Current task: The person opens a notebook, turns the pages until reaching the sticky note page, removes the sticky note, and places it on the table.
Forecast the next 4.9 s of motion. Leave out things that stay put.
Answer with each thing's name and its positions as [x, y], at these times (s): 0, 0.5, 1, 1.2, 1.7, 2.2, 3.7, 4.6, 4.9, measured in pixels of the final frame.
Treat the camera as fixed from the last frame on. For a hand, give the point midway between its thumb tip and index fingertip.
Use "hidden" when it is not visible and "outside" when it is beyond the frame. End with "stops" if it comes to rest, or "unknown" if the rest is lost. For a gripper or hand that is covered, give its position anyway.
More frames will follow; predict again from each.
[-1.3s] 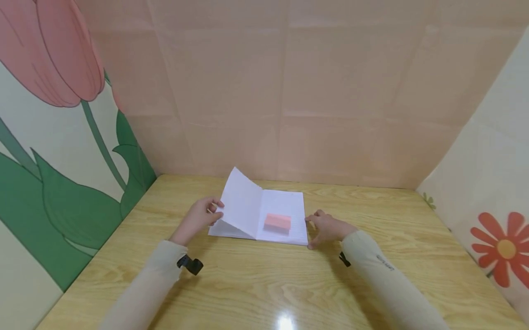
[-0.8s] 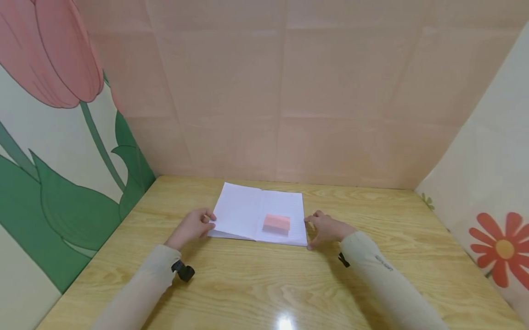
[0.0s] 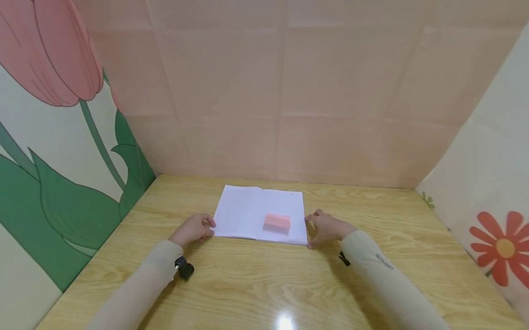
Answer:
pink sticky note: [277, 222] [277, 222] [277, 222] [277, 222] [277, 221] [277, 218] [280, 216] [281, 218] [292, 200]
right hand: [315, 233] [315, 233] [311, 218] [305, 221] [299, 227] [298, 225] [299, 225] [301, 227] [313, 213]

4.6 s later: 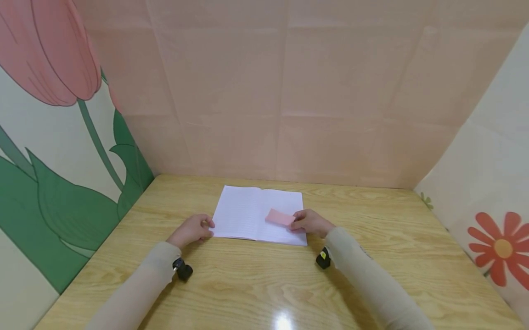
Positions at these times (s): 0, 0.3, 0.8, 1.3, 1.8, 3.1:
pink sticky note: [280, 218] [292, 201] [323, 189] [321, 207] [323, 211] [321, 215]
right hand: [301, 227] [312, 213] [342, 199] [342, 215] [343, 220] [347, 220]

